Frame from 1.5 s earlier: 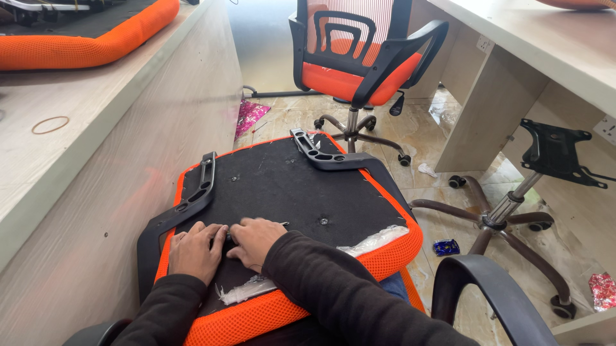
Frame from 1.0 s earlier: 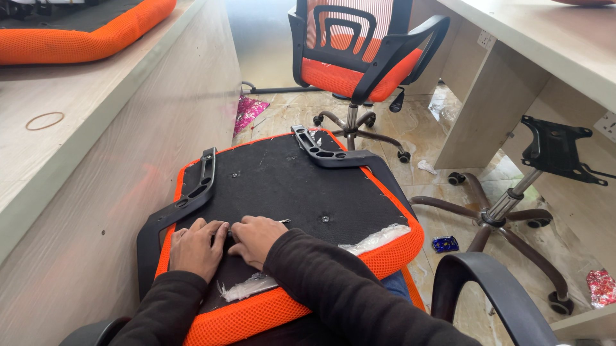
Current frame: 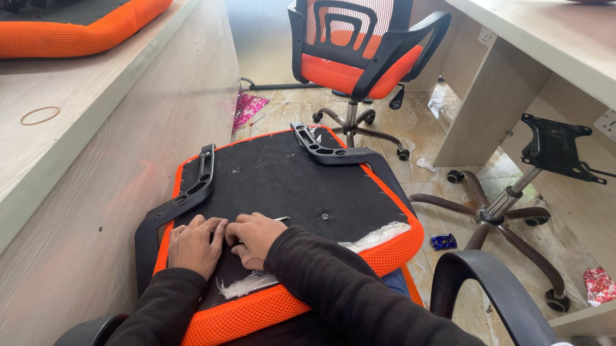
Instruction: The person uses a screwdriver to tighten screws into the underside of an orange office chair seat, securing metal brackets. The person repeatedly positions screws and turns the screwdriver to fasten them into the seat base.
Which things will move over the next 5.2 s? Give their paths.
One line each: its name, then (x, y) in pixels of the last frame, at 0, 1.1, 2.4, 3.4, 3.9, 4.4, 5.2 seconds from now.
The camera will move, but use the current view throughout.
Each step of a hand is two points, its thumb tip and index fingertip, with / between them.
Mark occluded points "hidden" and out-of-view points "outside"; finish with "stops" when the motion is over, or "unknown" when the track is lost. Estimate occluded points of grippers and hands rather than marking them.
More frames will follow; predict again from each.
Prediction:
right hand: (239, 253)/(235, 243) (241, 257)/(233, 242) (240, 251)/(234, 230) (238, 252)/(234, 232) (236, 248)/(229, 229) stops

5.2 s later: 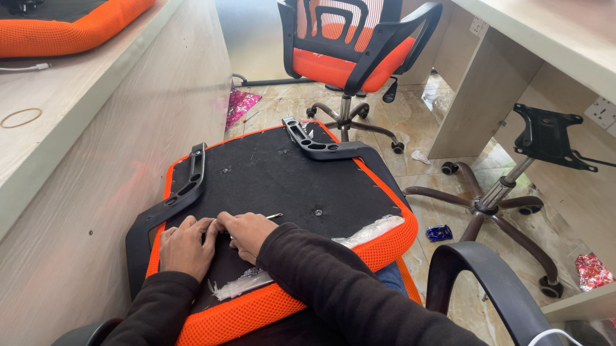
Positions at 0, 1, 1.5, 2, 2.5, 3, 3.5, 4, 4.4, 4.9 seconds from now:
small silver screw: hidden hidden (220, 224) (185, 207) (217, 201) (221, 211) (221, 214) (201, 204) hidden hidden
left hand: (214, 225)/(214, 223) (217, 229)/(224, 223) (223, 229)/(224, 232) (196, 205)/(215, 215) (225, 197)/(241, 191) (216, 198)/(231, 190) (214, 200)/(232, 192) (207, 205)/(213, 207) (230, 231)/(218, 225) (218, 222)/(217, 220)
right hand: (232, 245)/(223, 228) (230, 217)/(231, 197) (221, 215)/(223, 211) (218, 236)/(219, 230) (230, 220)/(234, 215) (227, 214)/(226, 205) (223, 225)/(225, 214) (231, 225)/(240, 216) (239, 212)/(236, 198) (234, 232)/(226, 223)

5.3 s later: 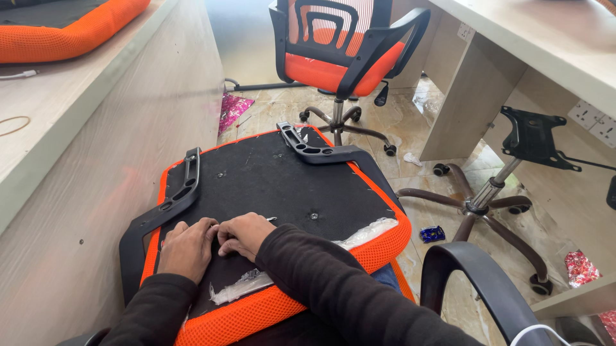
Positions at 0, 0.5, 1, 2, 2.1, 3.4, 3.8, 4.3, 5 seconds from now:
red and black screwdriver: (200, 243) (200, 243) (200, 243) (200, 243) (200, 243) (200, 243) (200, 243) (218, 238) (225, 180)
left hand: (213, 230)/(212, 225) (213, 229)/(212, 225) (213, 229)/(212, 224) (213, 229)/(213, 224) (214, 229)/(213, 226) (211, 228)/(209, 224) (209, 229)/(207, 224) (208, 231)/(208, 225) (236, 247)/(228, 244)
right hand: (219, 253)/(226, 248) (222, 253)/(226, 248) (223, 251)/(228, 243) (217, 256)/(225, 237) (216, 258)/(232, 241) (219, 260)/(237, 244) (219, 260)/(237, 247) (248, 241)/(235, 218) (225, 209)/(224, 203)

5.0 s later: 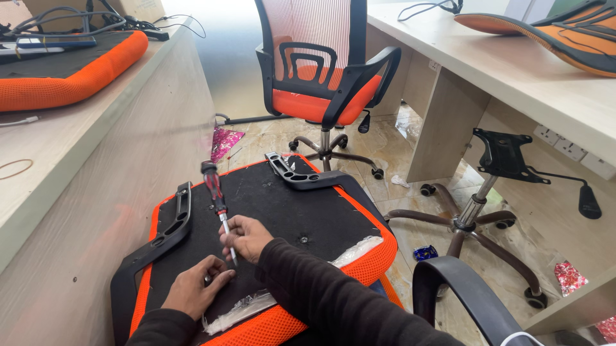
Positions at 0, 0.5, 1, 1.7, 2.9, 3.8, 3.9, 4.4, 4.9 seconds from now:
red and black screwdriver: (218, 204) (213, 209) (212, 216) (207, 217) (201, 220) (203, 218) (206, 219) (199, 220) (197, 224)
right hand: (218, 237)/(217, 231) (217, 245)/(215, 238) (215, 250)/(213, 244) (214, 250)/(213, 246) (211, 253)/(213, 245) (213, 251)/(214, 247) (212, 252)/(216, 246) (207, 254)/(217, 248) (205, 251)/(203, 248)

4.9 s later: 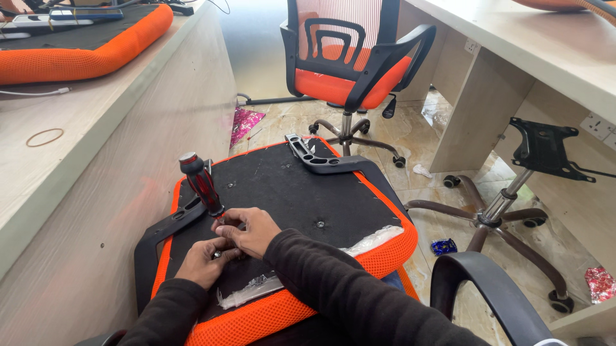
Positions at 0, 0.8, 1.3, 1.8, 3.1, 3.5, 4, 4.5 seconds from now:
right hand: (219, 230)/(217, 227) (223, 228)/(218, 226) (220, 231)/(224, 227) (223, 231)/(220, 226) (223, 235)/(227, 228) (224, 231)/(224, 225) (223, 234)/(224, 227) (213, 231)/(223, 216)

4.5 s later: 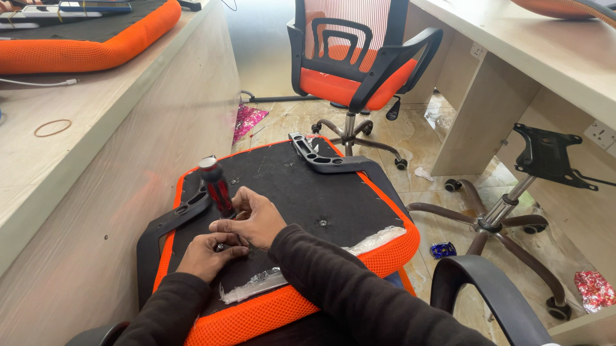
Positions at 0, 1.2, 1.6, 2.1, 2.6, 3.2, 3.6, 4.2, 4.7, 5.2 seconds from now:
red and black screwdriver: (223, 204) (216, 203) (273, 165) (310, 157) (310, 164) (307, 168) stops
small silver screw: (220, 247) hidden hidden hidden (300, 224) (302, 220) (302, 217) hidden hidden (306, 216)
left hand: (242, 252)/(242, 247) (242, 251)/(243, 246) (298, 244)/(294, 237) (312, 235)/(318, 230) (315, 224)/(316, 218) (317, 215)/(309, 200) (317, 219)/(313, 211) (316, 218)/(313, 211) (318, 219)/(318, 213) (321, 220)/(315, 215)
right hand: (219, 225)/(229, 211) (225, 215)/(223, 199) (276, 173)/(277, 162) (303, 164)/(307, 158) (305, 172)/(302, 167) (302, 177)/(304, 168) (301, 183)/(304, 170) (302, 178)/(307, 169) (315, 167)/(303, 178) (312, 173)/(301, 174)

